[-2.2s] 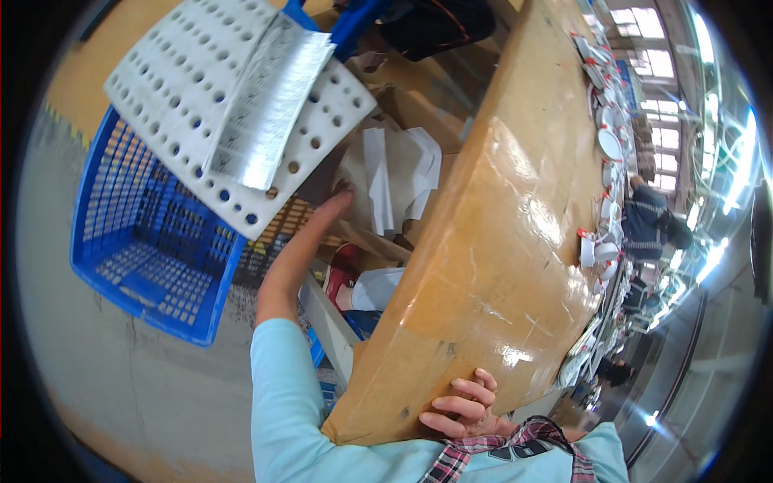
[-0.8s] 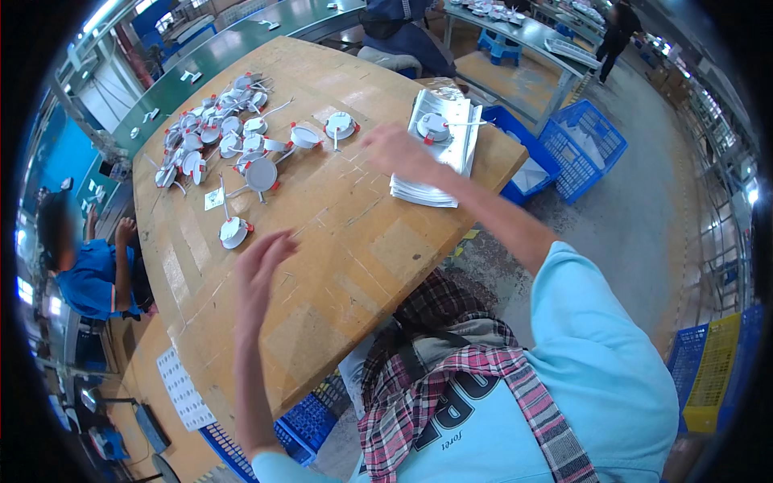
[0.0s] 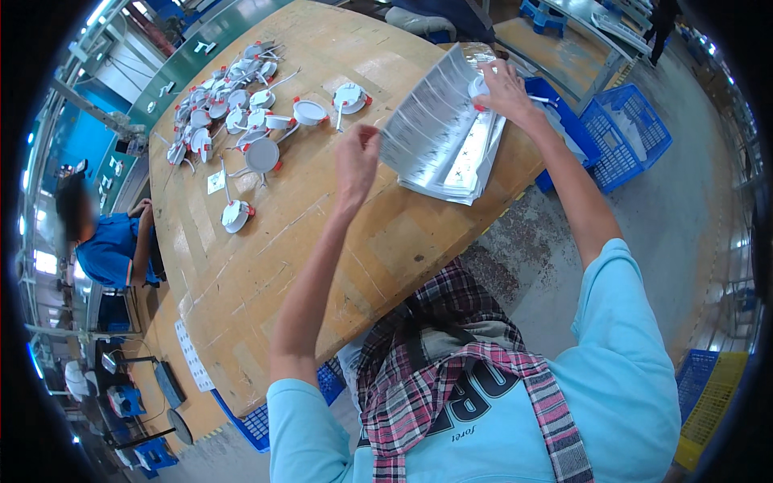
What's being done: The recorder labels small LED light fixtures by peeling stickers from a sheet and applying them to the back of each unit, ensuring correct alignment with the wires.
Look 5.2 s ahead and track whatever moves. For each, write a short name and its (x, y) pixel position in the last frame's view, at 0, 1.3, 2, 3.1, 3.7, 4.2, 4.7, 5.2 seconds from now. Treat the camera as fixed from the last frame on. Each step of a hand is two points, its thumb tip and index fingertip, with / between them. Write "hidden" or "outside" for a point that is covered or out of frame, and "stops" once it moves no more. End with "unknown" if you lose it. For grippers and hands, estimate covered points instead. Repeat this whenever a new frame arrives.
silver label sheet: (429, 121) (295, 272) (356, 289) (344, 283) (342, 283) (342, 284) (345, 283) (353, 271)
round white LED light with red clips: (484, 92) (463, 95) stops
left hand: (379, 135)/(374, 132) (260, 312)/(258, 296) (319, 347)/(320, 325) (290, 321)/(287, 315) (289, 322)/(287, 316) (291, 321)/(284, 316) (293, 318)/(290, 312) (294, 315)/(306, 284)
right hand: (478, 101)/(480, 65) (373, 221)/(353, 221) (443, 248)/(427, 244) (419, 241)/(417, 232) (417, 238)/(419, 227) (419, 233)/(426, 223) (420, 234)/(423, 220) (412, 230)/(412, 214)

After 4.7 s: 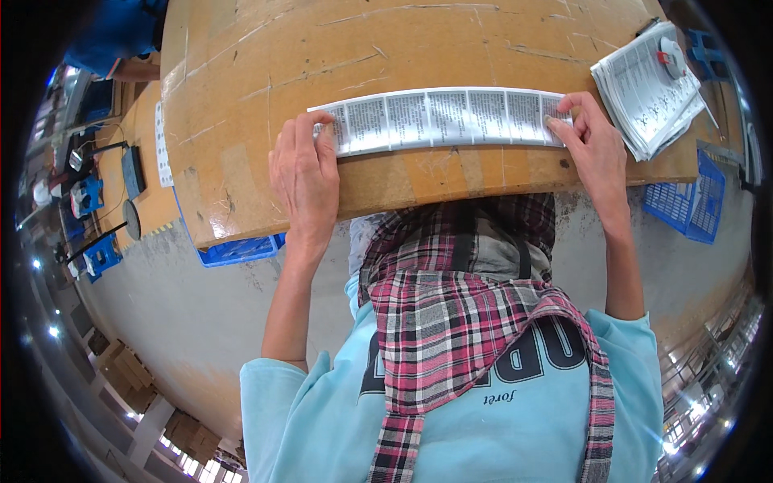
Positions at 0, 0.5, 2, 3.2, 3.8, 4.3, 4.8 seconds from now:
silver label sheet: (440, 118) (441, 105) (438, 100) (439, 102) (442, 98) (441, 105) (430, 98)
left hand: (324, 129)/(322, 119) (327, 125)/(380, 90) (455, 185)/(455, 128) (445, 188)/(451, 126) (440, 184)/(449, 124) (419, 194)/(417, 129) (296, 178)/(275, 152)
right hand: (554, 123)/(564, 111) (548, 112)/(556, 95) (553, 108)/(560, 85) (545, 140)/(512, 128) (535, 142)/(516, 124) (510, 144)/(479, 127) (503, 137)/(476, 123)

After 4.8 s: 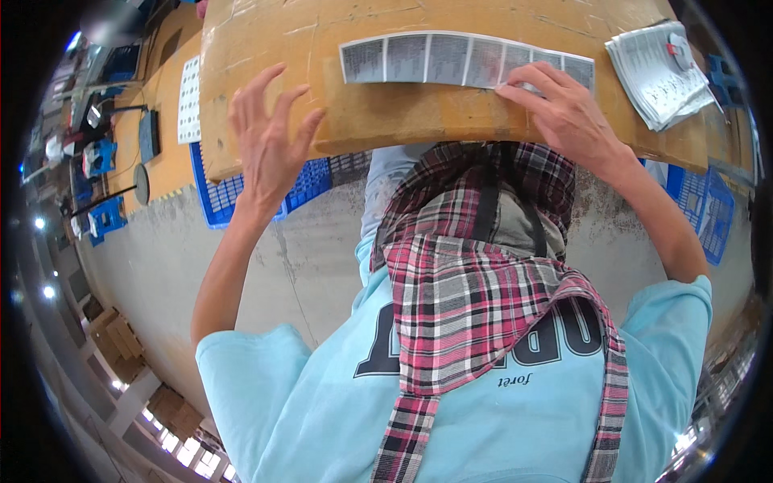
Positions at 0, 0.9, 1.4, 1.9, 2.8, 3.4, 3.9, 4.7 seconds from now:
silver label sheet: (467, 60) (485, 67) (531, 74) (483, 84) (470, 102) (488, 88) (486, 59) (560, 82)
left hand: (328, 116)/(311, 90) (462, 55)/(471, 43) (334, 29)/(338, 18) (458, 51)/(453, 44) (390, 75)/(387, 72) (338, 99)/(361, 75) (304, 87)/(315, 76) outside
right hand: (533, 105)/(509, 87) (517, 60)/(516, 51) (583, 63)/(581, 58) (575, 59)/(573, 54) (595, 84)/(594, 64) (623, 111)/(629, 100) (620, 54)/(618, 41) outside

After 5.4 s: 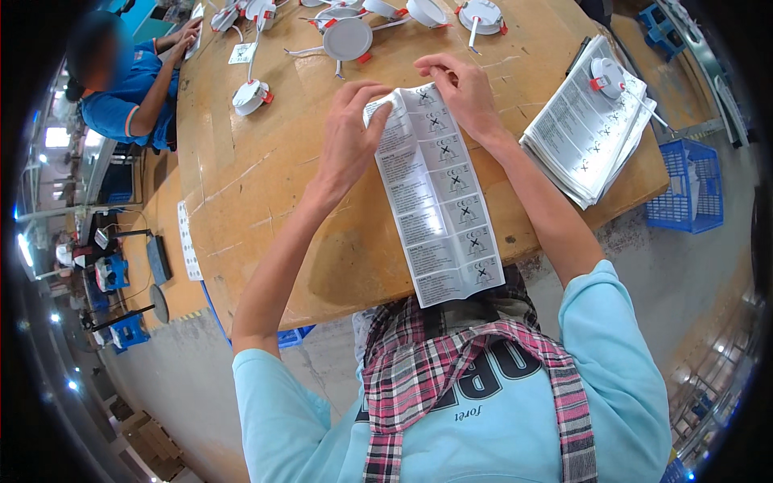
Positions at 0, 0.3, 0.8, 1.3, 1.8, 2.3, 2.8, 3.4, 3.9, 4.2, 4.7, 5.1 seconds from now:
silver label sheet: (432, 193) (417, 199) (350, 170) (425, 176) (420, 176) (420, 176) (420, 176) (420, 176) (420, 176) (420, 176) (436, 196) (441, 207)
round white LED light with red clips: (348, 39) (348, 39) (348, 39) (348, 39) (348, 39) (306, 64) (347, 222) (319, 222) (337, 229) (340, 215) (306, 207) (306, 207)
left hand: (388, 106)/(385, 88) (385, 98)/(375, 81) (247, 173)/(248, 165) (419, 288)/(419, 262) (325, 56)/(301, 52) (307, 80)/(292, 70) (346, 209)/(344, 190) (272, 141)/(288, 123) (284, 132)/(295, 126) (352, 215)/(328, 188) (382, 173)/(355, 141) (400, 144)/(405, 142)
right hand: (433, 68)/(421, 65) (418, 63)/(404, 61) (410, 43)/(394, 41) (395, 69)/(387, 60) (366, 100)/(357, 97) (377, 80)/(367, 80) (305, 132)/(308, 151) (291, 144)/(304, 167) (307, 147)/(317, 166) (330, 136)/(337, 131) (426, 162)/(419, 133) (438, 168)/(430, 143)

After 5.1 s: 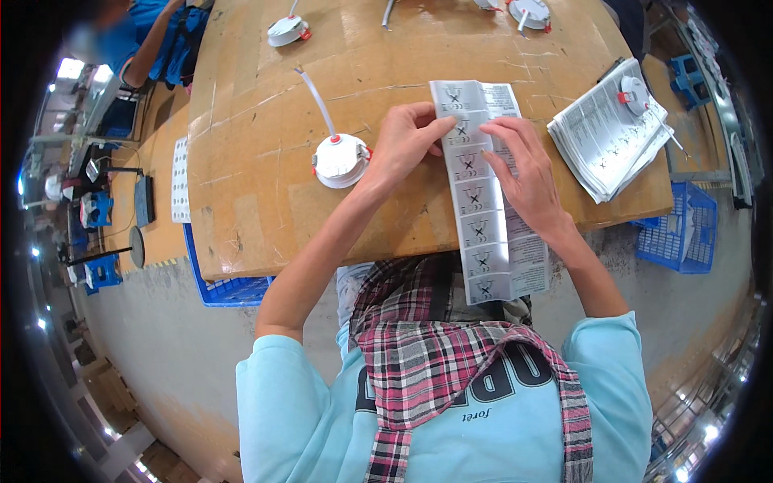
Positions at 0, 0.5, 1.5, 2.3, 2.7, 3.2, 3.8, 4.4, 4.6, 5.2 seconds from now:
silver label sheet: (492, 193) (501, 202) (509, 199) (499, 202) (498, 199) (490, 184) stops
round white LED light with red clips: (341, 161) (341, 161) (341, 161) (341, 161) (341, 161) (341, 161) (341, 161) (341, 161) (341, 161) (371, 172)
silver sticker label: hidden hidden hidden (481, 103) (476, 94) (588, 41) (443, 105) (455, 84) (433, 90) (383, 125)
left hand: (454, 121)/(456, 121) (458, 126)/(462, 127) (468, 128)/(472, 125) (457, 132)/(460, 129) (450, 131)/(452, 130) (436, 127)/(418, 100) (447, 108)/(405, 70) (354, 114)/(324, 93) (348, 125)/(331, 109) (352, 116)/(365, 107)
right hand: (489, 155)/(488, 128) (470, 122)/(466, 112) (473, 118)/(473, 112) (468, 121)/(472, 118) (493, 90)/(487, 91) (607, 10)/(593, 9) (438, 115)/(441, 96) (461, 85)/(464, 79) (450, 81)/(450, 76) (395, 115)/(397, 104)

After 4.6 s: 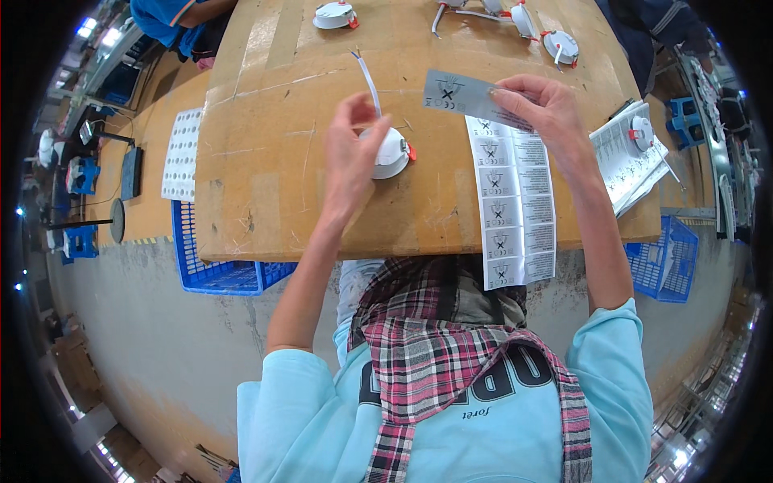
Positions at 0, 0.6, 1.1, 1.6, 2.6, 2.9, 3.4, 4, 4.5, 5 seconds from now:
round white LED light with red clips: (385, 153) (413, 163) (415, 163) (417, 166) (417, 170) (416, 171) (430, 163) stops
silver sticker label: (478, 99) (434, 121) (431, 114) (427, 101) (428, 104) (429, 107) (426, 100) (449, 96) stops
left hand: (389, 116)/(371, 97) (410, 106)/(415, 101) (422, 108)/(417, 114) (415, 92)/(414, 98) (415, 93)/(415, 98) (418, 97)/(418, 100) (415, 89)/(419, 93) (411, 116)/(389, 94) (444, 170)/(429, 128) (446, 177)/(431, 134)
right hand: (498, 94)/(494, 90) (450, 113)/(449, 104) (456, 109)/(457, 104) (450, 93)/(445, 83) (449, 96)/(441, 91) (449, 93)/(443, 93) (437, 77)/(442, 74) (444, 87)/(449, 92) (462, 75)/(465, 85) (450, 96)/(454, 96)

